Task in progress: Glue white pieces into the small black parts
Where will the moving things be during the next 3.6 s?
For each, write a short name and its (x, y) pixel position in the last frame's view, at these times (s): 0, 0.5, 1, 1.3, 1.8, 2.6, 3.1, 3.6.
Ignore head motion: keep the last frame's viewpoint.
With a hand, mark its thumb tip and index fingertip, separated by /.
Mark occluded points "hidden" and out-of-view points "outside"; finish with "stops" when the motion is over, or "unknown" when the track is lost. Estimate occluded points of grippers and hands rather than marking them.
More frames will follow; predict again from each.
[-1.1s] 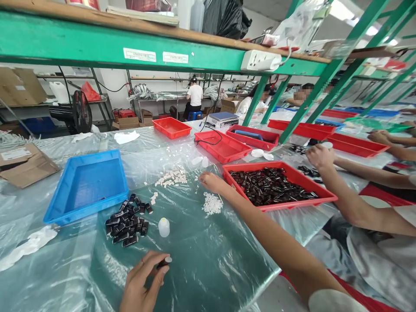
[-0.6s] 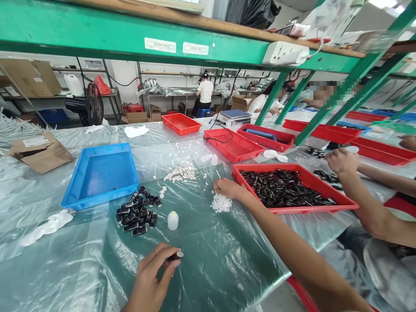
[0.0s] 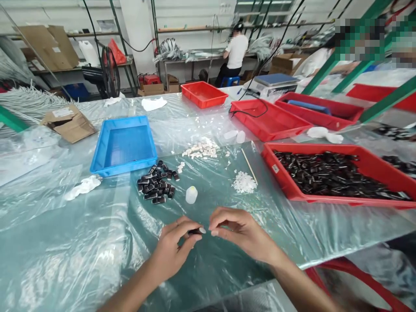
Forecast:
small black plastic part: (195, 231) (199, 236) (203, 242) (204, 243) (204, 246) (208, 250) stops
tiny white insert piece: (209, 230) (207, 236) (211, 243) (210, 243) (212, 246) (215, 250) hidden hidden
left hand: (198, 236)/(205, 230) (202, 240)/(210, 238) (204, 241)/(212, 246) (201, 243)/(210, 245) (204, 246)/(212, 249) (206, 249)/(213, 252) (201, 256)/(214, 253) (200, 252)/(214, 243)
right hand: (217, 231)/(213, 230) (214, 240)/(211, 239) (214, 242)/(214, 243) (214, 244)/(214, 246) (215, 247)/(215, 247) stops

